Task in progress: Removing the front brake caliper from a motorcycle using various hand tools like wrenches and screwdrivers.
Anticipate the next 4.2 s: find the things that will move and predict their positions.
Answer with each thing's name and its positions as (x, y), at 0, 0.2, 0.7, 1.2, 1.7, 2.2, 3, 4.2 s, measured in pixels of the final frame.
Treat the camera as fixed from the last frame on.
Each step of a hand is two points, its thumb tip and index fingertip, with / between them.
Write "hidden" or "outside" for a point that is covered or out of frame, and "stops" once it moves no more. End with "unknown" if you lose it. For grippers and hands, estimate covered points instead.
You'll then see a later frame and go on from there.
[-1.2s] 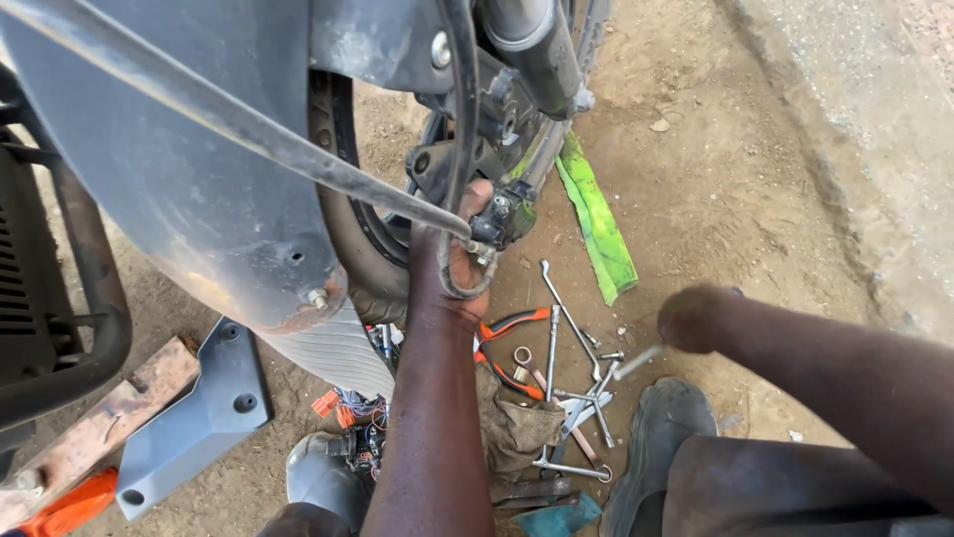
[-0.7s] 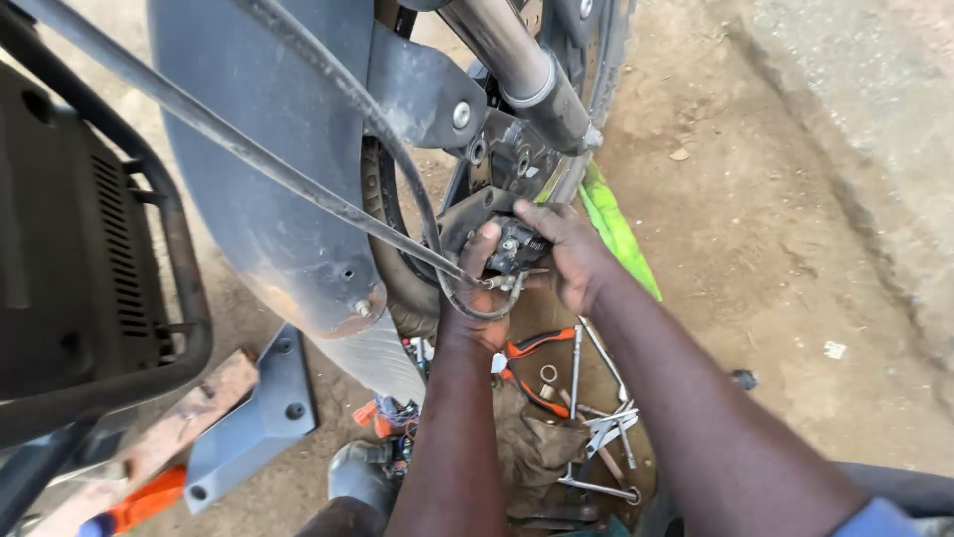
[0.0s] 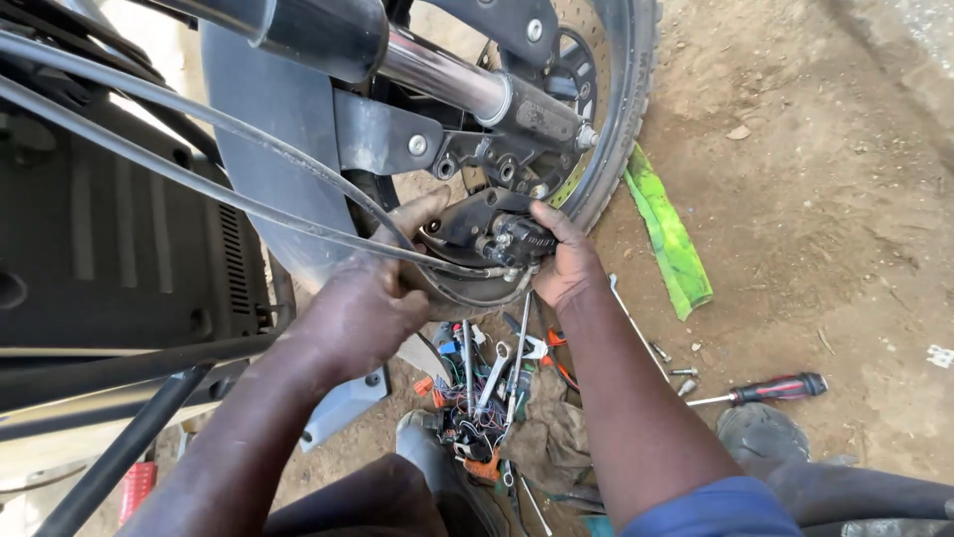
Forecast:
left hand: (418, 308)/(435, 190) (487, 266)/(446, 193) (465, 248)/(453, 212) (482, 210)/(472, 173) (451, 260)/(458, 203) (470, 234)/(452, 205) (457, 244)/(461, 236) (476, 247)/(456, 221)
right hand: (533, 209)/(521, 203) (528, 211)/(525, 211) (521, 216)/(520, 211) (530, 212)/(516, 214) (524, 213)/(519, 210) stops

